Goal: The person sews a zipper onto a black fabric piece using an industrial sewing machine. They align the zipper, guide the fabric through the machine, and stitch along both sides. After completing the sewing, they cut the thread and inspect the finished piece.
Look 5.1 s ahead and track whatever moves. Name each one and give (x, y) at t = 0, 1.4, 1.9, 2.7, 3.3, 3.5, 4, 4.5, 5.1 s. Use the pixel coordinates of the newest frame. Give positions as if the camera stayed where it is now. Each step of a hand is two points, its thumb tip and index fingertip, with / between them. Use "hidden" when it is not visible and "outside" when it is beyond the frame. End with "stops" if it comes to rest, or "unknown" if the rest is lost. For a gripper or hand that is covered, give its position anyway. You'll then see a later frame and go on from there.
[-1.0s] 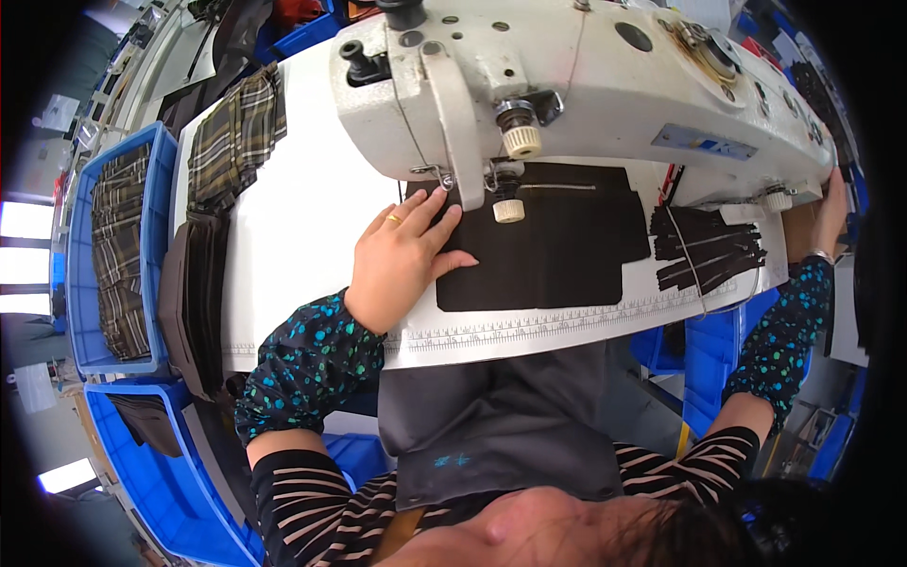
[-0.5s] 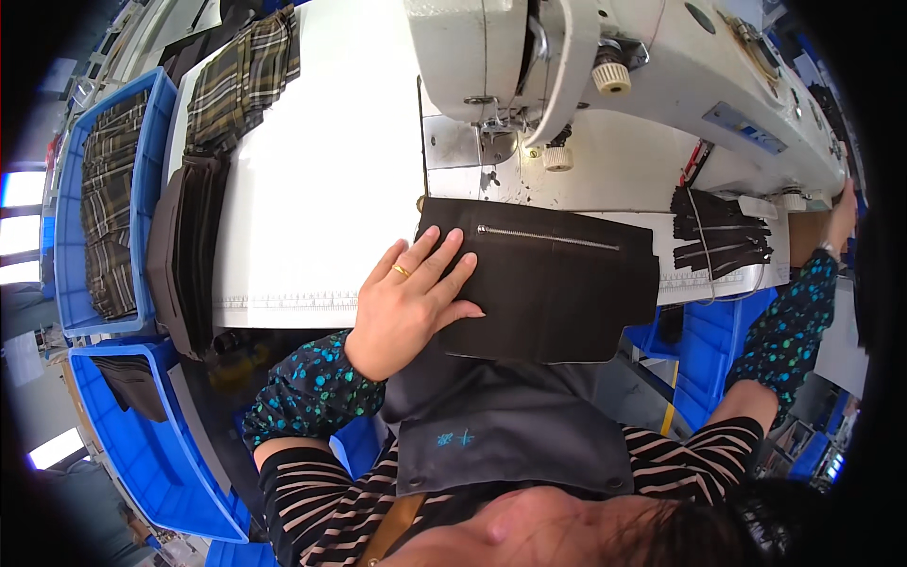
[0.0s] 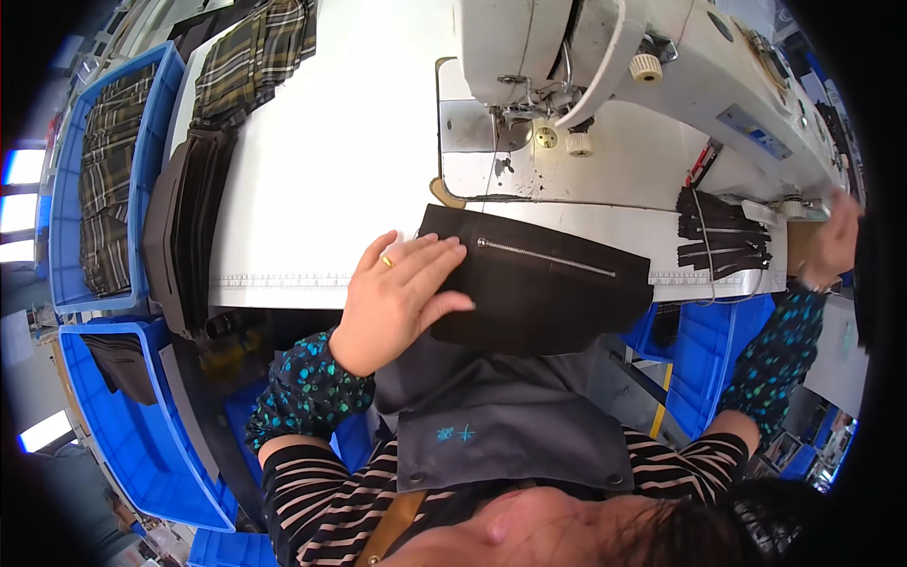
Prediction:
red-handled thread snips: (703, 160) (627, 208) (615, 185) (518, 189) (506, 195) (502, 195) (681, 160) (695, 185) (695, 185)
left hand: (461, 296)/(457, 249) (459, 239)/(434, 214) (465, 239)/(445, 223) (469, 247)/(460, 233) (473, 262)/(473, 247) (470, 262)/(474, 247) (441, 225)/(441, 224) (445, 225)/(444, 209) (438, 238)/(442, 182)

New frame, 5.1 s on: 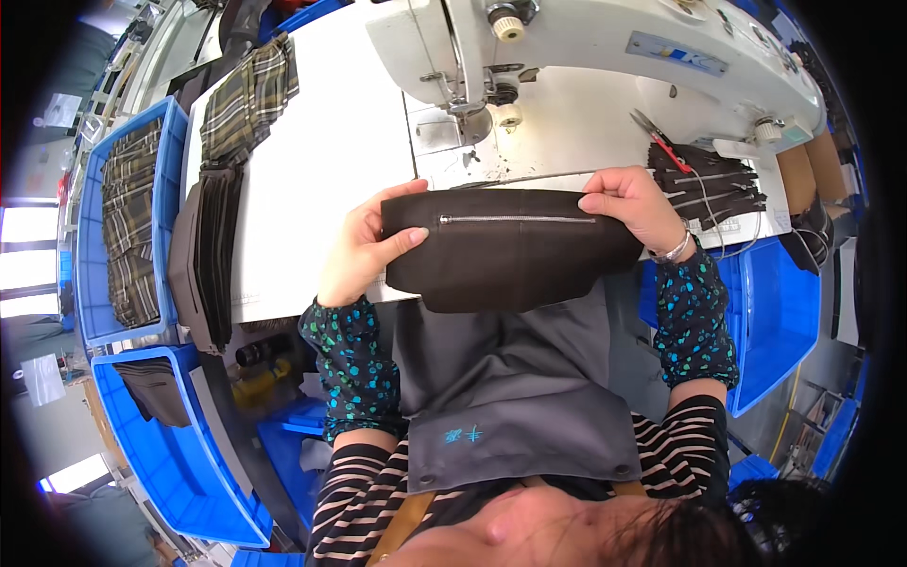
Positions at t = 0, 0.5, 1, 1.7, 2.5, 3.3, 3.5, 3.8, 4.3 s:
left hand: (425, 233)/(423, 185) (439, 233)/(429, 186) (439, 233)/(428, 185) (438, 237)/(432, 187) (438, 235)/(431, 188) (420, 218)/(433, 205) (418, 217)/(432, 205) (416, 219)/(430, 205) (413, 215)/(425, 202)

